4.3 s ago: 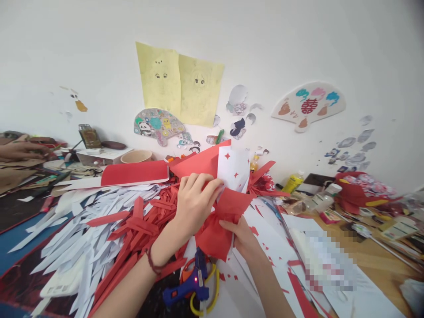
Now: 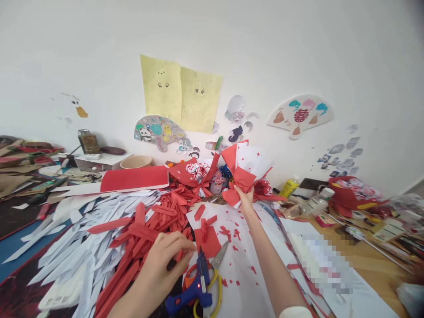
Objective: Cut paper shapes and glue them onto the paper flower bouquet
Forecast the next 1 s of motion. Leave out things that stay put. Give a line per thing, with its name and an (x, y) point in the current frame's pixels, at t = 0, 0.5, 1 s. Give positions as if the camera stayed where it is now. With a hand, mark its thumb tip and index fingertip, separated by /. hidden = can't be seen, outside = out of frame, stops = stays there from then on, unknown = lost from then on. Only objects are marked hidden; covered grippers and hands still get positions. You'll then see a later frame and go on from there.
left hand: (192, 252)/(195, 255) (188, 252)/(189, 257) (179, 270)/(180, 275)

